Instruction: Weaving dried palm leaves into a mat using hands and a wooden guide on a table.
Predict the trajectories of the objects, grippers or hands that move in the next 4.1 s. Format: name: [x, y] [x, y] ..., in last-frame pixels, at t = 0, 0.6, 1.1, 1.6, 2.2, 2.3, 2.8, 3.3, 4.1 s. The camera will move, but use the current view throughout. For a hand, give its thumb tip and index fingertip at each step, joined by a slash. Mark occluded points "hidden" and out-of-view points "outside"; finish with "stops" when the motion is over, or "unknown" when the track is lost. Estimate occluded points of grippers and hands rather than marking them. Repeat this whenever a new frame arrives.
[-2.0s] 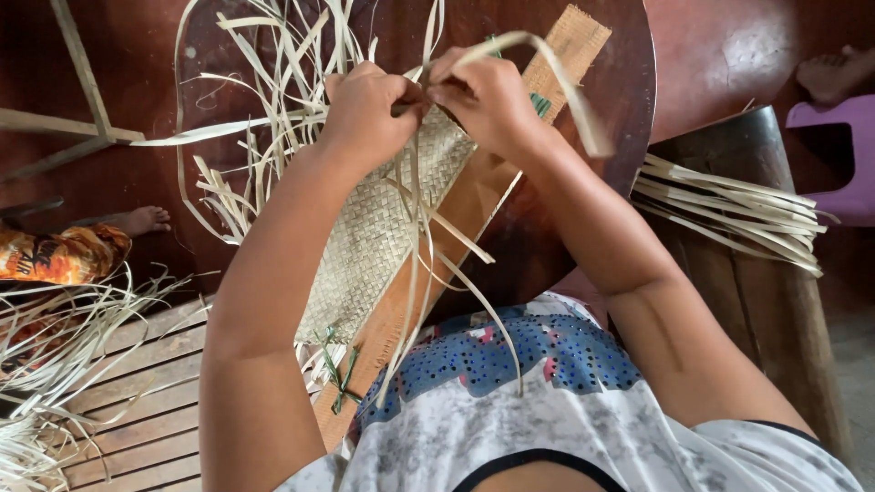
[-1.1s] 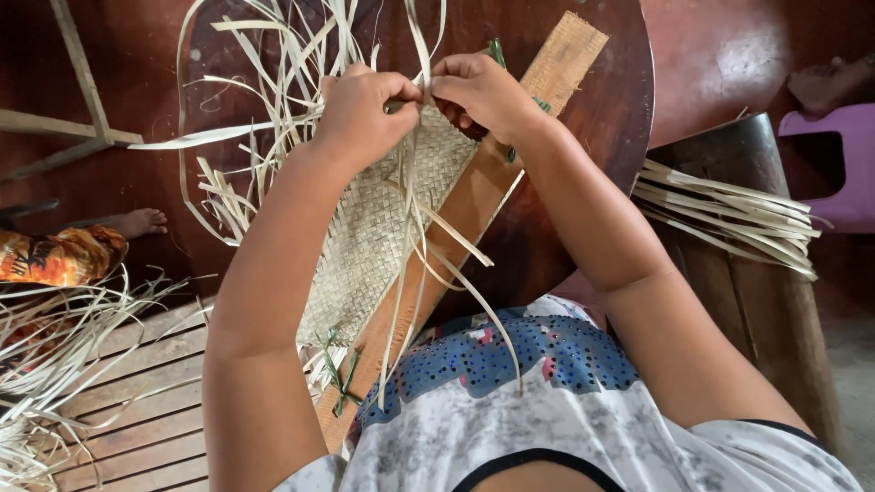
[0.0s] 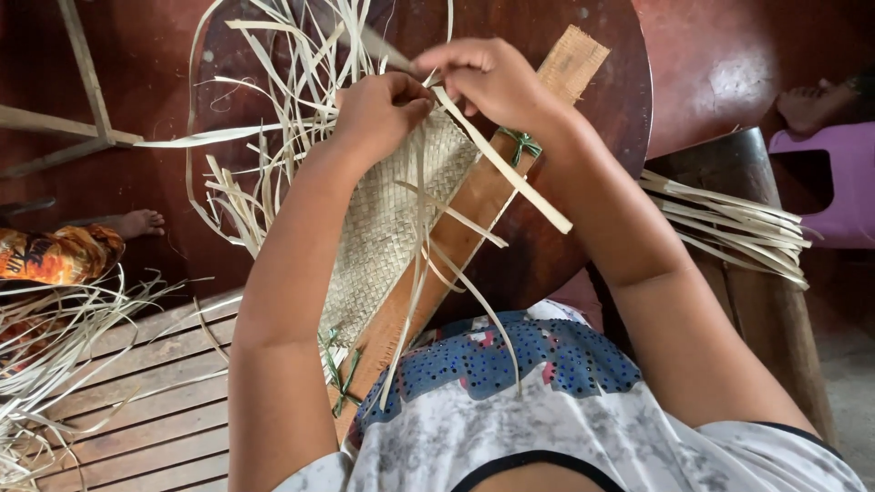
left hand: [427, 107]/[433, 111] [426, 109]/[429, 116] [422, 111]/[424, 119] [434, 106]/[434, 106] [434, 100]/[439, 99] [433, 98]/[437, 98] [433, 98]/[436, 100] [439, 97]/[440, 95] [424, 85]/[447, 60]
right hand: [456, 76]/[420, 75] [440, 90]/[414, 78] [428, 133]/[416, 102] [442, 135]/[437, 112] [456, 72]/[431, 56] [449, 89]/[420, 66] [445, 69]/[430, 75] [447, 62]/[436, 66] [449, 72]/[446, 73]

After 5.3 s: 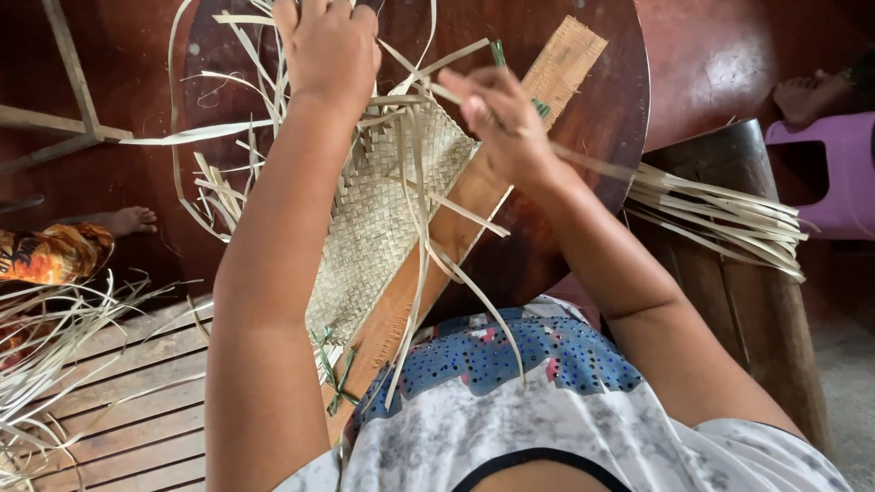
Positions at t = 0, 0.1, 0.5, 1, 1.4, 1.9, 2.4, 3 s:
woven palm leaf mat: [372, 219] [372, 219] [374, 223] [384, 226] [381, 231] [377, 232] [382, 228] [376, 238]
left hand: [363, 39]/[364, 41] [354, 36]/[355, 36] [413, 36]/[378, 85] [435, 63]/[432, 91] [421, 117]/[435, 83] [425, 106]/[418, 111] [435, 80]/[432, 88] [418, 122]/[415, 91]
right hand: [465, 102]/[448, 86] [464, 118]/[443, 109] [452, 112]/[444, 92] [428, 113]/[428, 109] [445, 79]/[464, 107] [429, 78]/[449, 87] [430, 74]/[437, 80] [445, 87]/[444, 55]

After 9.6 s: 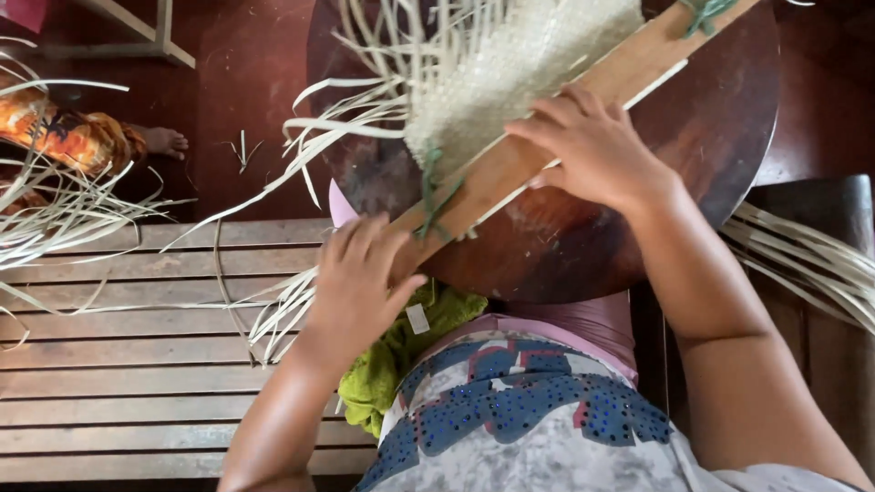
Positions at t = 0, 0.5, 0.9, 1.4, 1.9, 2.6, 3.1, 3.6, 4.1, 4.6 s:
woven palm leaf mat: [499, 66] [483, 75] [483, 84] [483, 84] [483, 84] [483, 84] [483, 84] [483, 84] [504, 72] [559, 59]
orange-brown wooden slat: [520, 148] [540, 125] [539, 131] [548, 122] [541, 127] [543, 129] [538, 132] [533, 137] [541, 141] [569, 135]
green tying string: [433, 205] [440, 196] [474, 218] [429, 211] [438, 205] [471, 228] [489, 228] [476, 233] [660, 111] [716, 102]
green tying string: [706, 14] [706, 14] [706, 14] [706, 14] [706, 14] [706, 14] [706, 14] [706, 14] [706, 14] [745, 43]
left hand: [426, 289]/[407, 237] [463, 250]/[448, 197] [458, 249]/[445, 200] [465, 240]/[421, 183] [459, 250]/[414, 176] [461, 252]/[428, 179] [459, 255]/[443, 183] [453, 255]/[438, 177] [434, 258]/[425, 185] [529, 205]/[522, 153]
right hand: [540, 183]/[505, 127] [465, 203]/[468, 196] [537, 228]/[548, 233] [450, 207]/[447, 197] [461, 222]/[465, 221] [474, 213]/[480, 211] [549, 245]/[549, 239] [501, 254]/[512, 241] [729, 143]/[724, 142] [750, 58]/[742, 28]

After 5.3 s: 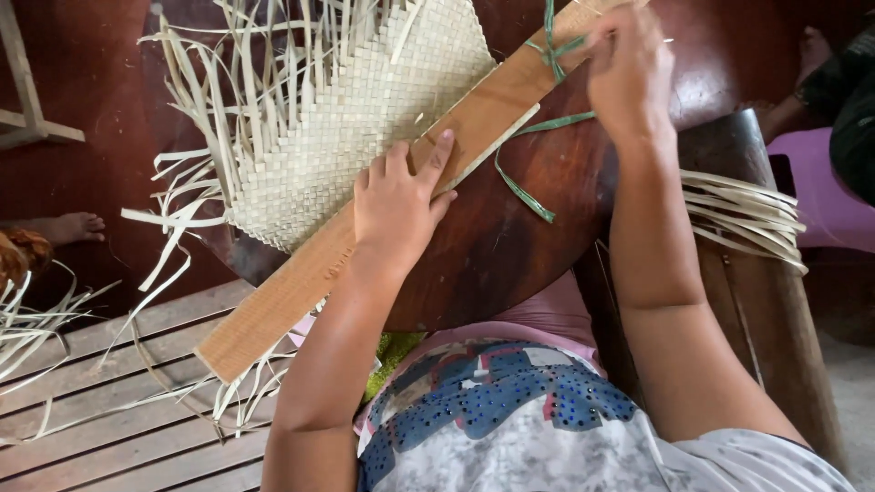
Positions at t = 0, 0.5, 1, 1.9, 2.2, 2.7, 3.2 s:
orange-brown wooden slat: [424, 164] [419, 170] [409, 179] [413, 175] [415, 176] [478, 230] [469, 250]
green tying string: [554, 52] [559, 124] [662, 221] [500, 226] [516, 223] stops
left hand: [453, 195]/[450, 133] [451, 196]/[446, 136] [450, 194]/[445, 133] [441, 206]/[441, 142] [441, 197]/[440, 145] [480, 263]/[486, 217] [445, 256]/[437, 221]
right hand: [609, 43]/[603, 39] [650, 129]/[639, 141] [733, 337]/[751, 351] [512, 224]/[511, 208] [521, 259]/[520, 239] [550, 254]/[546, 239] [498, 194]/[488, 189]

